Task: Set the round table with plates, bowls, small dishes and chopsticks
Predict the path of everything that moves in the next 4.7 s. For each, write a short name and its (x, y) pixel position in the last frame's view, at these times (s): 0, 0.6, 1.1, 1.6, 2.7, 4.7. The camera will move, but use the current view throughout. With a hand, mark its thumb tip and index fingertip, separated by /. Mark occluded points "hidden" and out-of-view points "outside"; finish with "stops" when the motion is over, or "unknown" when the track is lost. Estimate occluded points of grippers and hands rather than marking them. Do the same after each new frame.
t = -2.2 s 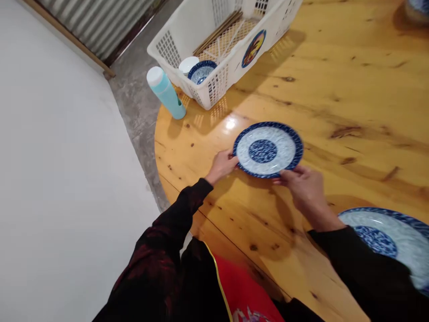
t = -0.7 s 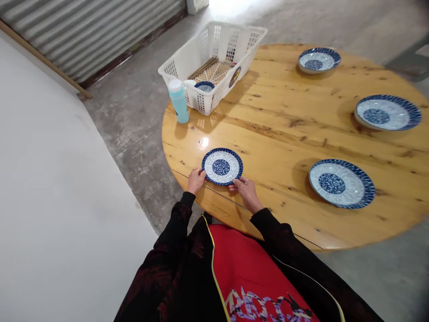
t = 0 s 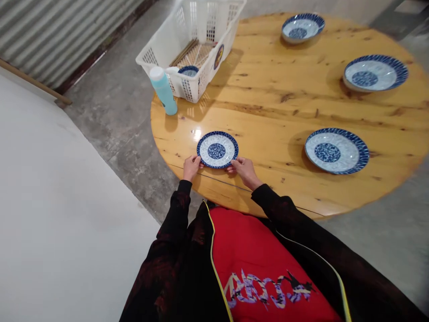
left hand: (199, 156)/(201, 160) (183, 160)/(185, 160) (200, 153)/(199, 156) (199, 154)/(197, 158) (187, 170)/(188, 170) (193, 164)/(195, 165)
right hand: (230, 161)/(231, 163) (234, 157)/(235, 160) (231, 156)/(231, 157) (228, 153)/(229, 156) (320, 166)/(326, 164) (325, 171)/(333, 170)

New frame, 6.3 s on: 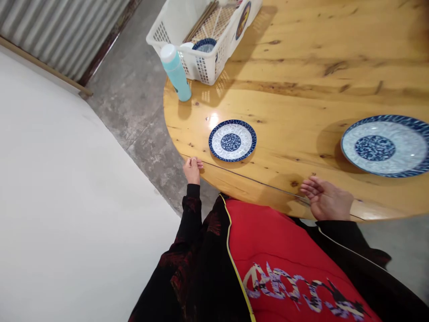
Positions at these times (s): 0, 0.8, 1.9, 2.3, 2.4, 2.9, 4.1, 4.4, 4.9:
left hand: (194, 158)/(197, 159) (213, 151)/(214, 156) (213, 148)/(214, 152) (213, 148)/(213, 152) (213, 148)/(212, 153) (202, 149)/(204, 153) (428, 259)/(420, 262) outside outside
right hand: (312, 180)/(311, 179) (288, 180)/(288, 180) (288, 180)/(289, 182) (291, 179)/(290, 182) (289, 179)/(290, 182) (287, 180)/(288, 183) outside outside outside

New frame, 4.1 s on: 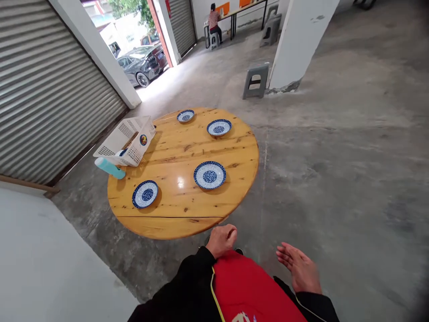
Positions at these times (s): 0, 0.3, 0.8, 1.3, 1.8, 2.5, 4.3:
left hand: (234, 233)/(237, 237) (258, 221)/(260, 224) (280, 165)/(282, 167) (286, 133)/(289, 134) (281, 105)/(283, 106) (242, 86)/(244, 87) (176, 100)/(177, 101)
right hand: (282, 245)/(282, 245) (301, 235)/(300, 236) (325, 175)/(323, 181) unknown

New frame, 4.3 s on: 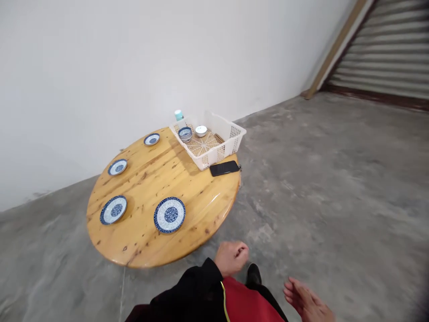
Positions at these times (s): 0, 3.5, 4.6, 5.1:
stack of blue and white bowls: (185, 134) (162, 151) (153, 167) (154, 167)
right hand: (294, 282)/(292, 282) (162, 148)/(161, 148) (155, 163)/(156, 164) (161, 165)/(162, 164)

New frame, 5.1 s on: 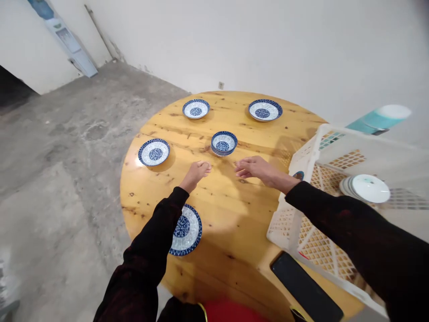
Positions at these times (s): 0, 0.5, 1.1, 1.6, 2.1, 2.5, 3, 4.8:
left hand: (210, 163)/(211, 166) (165, 192)/(172, 191) outside (101, 311)/(113, 301) (83, 236)/(93, 232) (103, 196)/(112, 194) (164, 139)/(164, 143) (192, 189)/(201, 188)
right hand: (234, 165)/(236, 167) (263, 271)/(259, 255) outside (172, 311)/(178, 301) (107, 275)/(119, 271) (124, 229)/(135, 228) (187, 189)/(190, 192) unknown

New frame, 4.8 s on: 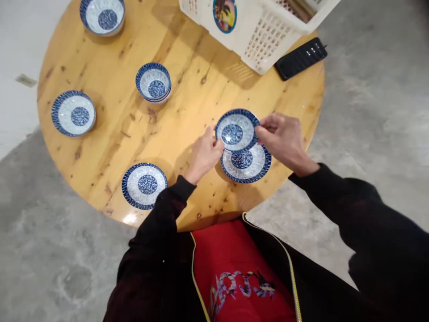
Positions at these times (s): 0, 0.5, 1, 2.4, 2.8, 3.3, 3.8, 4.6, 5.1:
blue and white bowl: (237, 131) (247, 156) (249, 159) (247, 163) stops
blue and white bowl: hidden hidden hidden (144, 87) (141, 176) (143, 191) (144, 194) (143, 195) (135, 204)
left hand: (219, 139)/(217, 129) (234, 161)/(232, 149) (237, 162)/(233, 150) (130, 100)/(127, 102) (129, 183)/(125, 189) (134, 196)/(132, 200) (135, 193)/(132, 201) (133, 192)/(129, 201) (121, 253)/(128, 255)

